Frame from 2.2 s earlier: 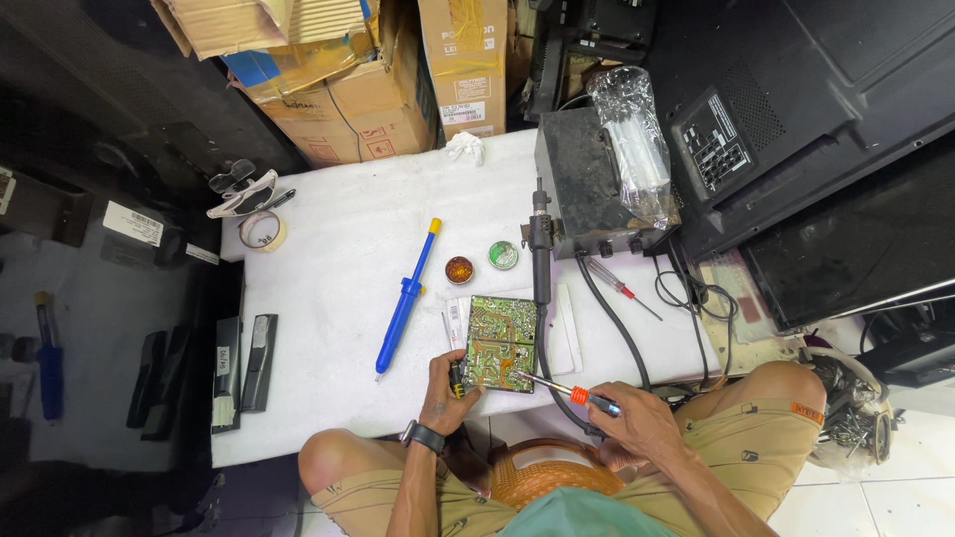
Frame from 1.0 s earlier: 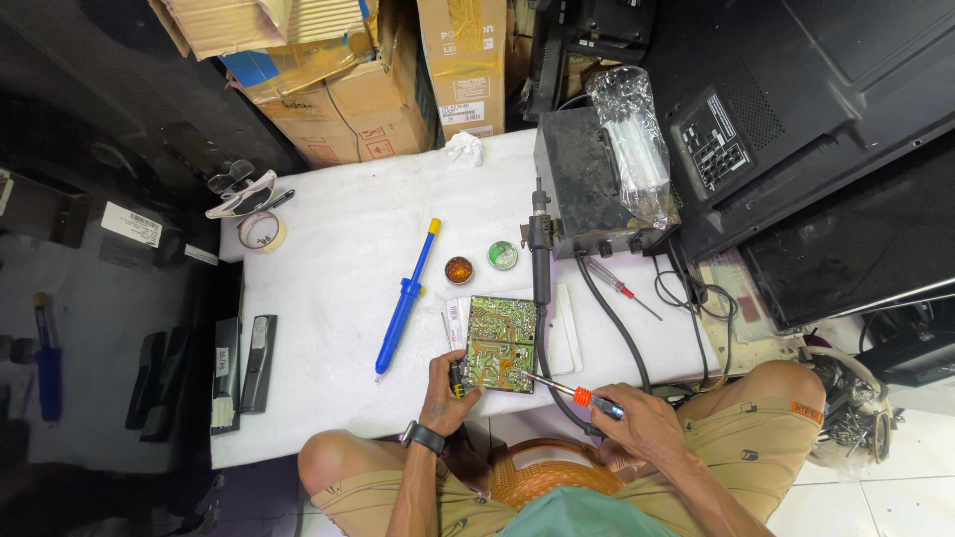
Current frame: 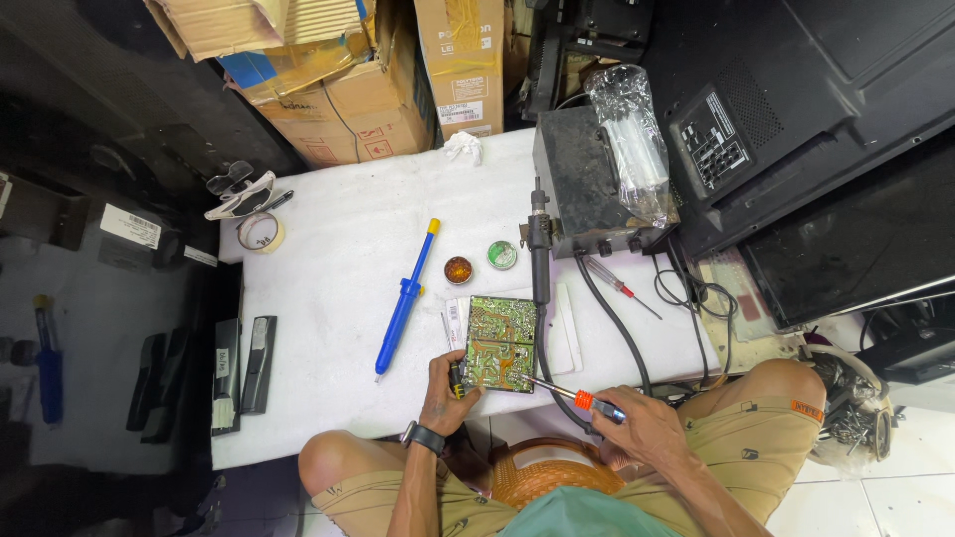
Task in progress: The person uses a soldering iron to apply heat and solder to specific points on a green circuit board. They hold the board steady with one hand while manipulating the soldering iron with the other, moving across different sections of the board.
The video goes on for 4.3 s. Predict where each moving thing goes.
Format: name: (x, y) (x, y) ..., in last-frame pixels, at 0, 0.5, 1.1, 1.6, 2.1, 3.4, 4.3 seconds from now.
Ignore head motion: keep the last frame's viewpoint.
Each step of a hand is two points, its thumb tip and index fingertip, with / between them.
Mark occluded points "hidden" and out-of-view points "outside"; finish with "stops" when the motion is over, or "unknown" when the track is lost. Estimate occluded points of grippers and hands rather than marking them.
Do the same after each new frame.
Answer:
green circuit board: (500, 345) (499, 345) (500, 345) (500, 345) (502, 350) (498, 368) (497, 363)
soldering iron with orange collar: (583, 400) (583, 395) (583, 396) (582, 396) (598, 396) (548, 379) (555, 381)
left hand: (479, 389)/(462, 354) (479, 388)/(462, 355) (479, 388)/(462, 355) (479, 388)/(462, 354) (488, 400)/(464, 368) (455, 347)/(453, 343) (468, 371)/(442, 357)
right hand: (596, 413)/(597, 396) (594, 411)/(598, 396) (593, 410)/(597, 396) (596, 410)/(599, 396) (612, 414)/(611, 401) (554, 392)/(541, 398) (559, 391)/(554, 395)

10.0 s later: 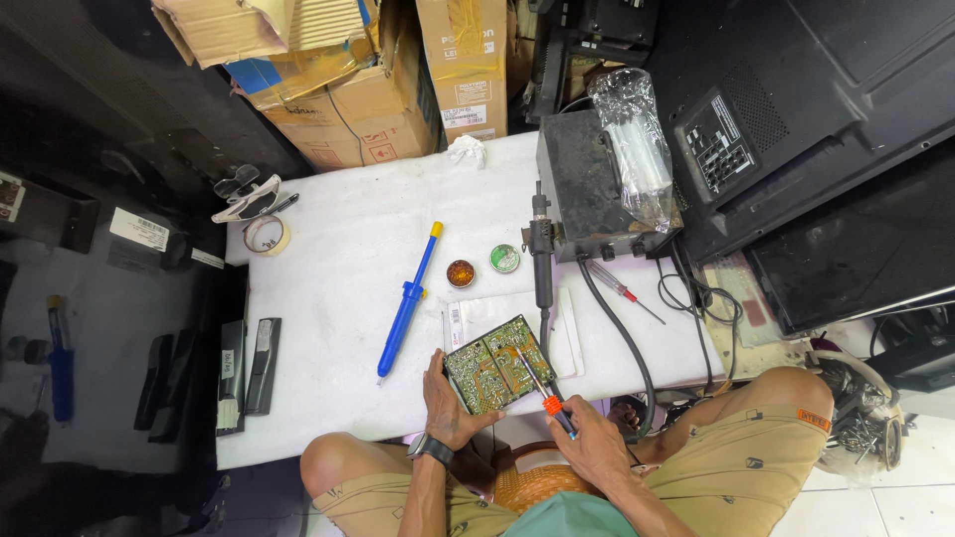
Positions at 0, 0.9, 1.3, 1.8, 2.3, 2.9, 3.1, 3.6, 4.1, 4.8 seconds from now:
soldering iron with orange collar: (552, 406) (549, 407) (549, 405) (564, 404) (558, 407) (549, 397) (534, 392) (534, 365) (548, 400) (545, 395)
left hand: (503, 415)/(438, 355) (503, 414)/(438, 354) (504, 415)/(439, 354) (507, 419)/(469, 335) (519, 421)/(450, 372) (502, 404)/(453, 379) (489, 418)/(474, 392) (505, 410)/(480, 389) stops
right hand: (550, 422)/(561, 418) (547, 422)/(560, 420) (545, 420)/(560, 420) (562, 420)/(573, 420) (556, 424)/(567, 420) (547, 411)/(554, 406) (532, 404)/(536, 400) (534, 379)/(542, 365) (552, 415)/(555, 400) (548, 411)/(557, 403)

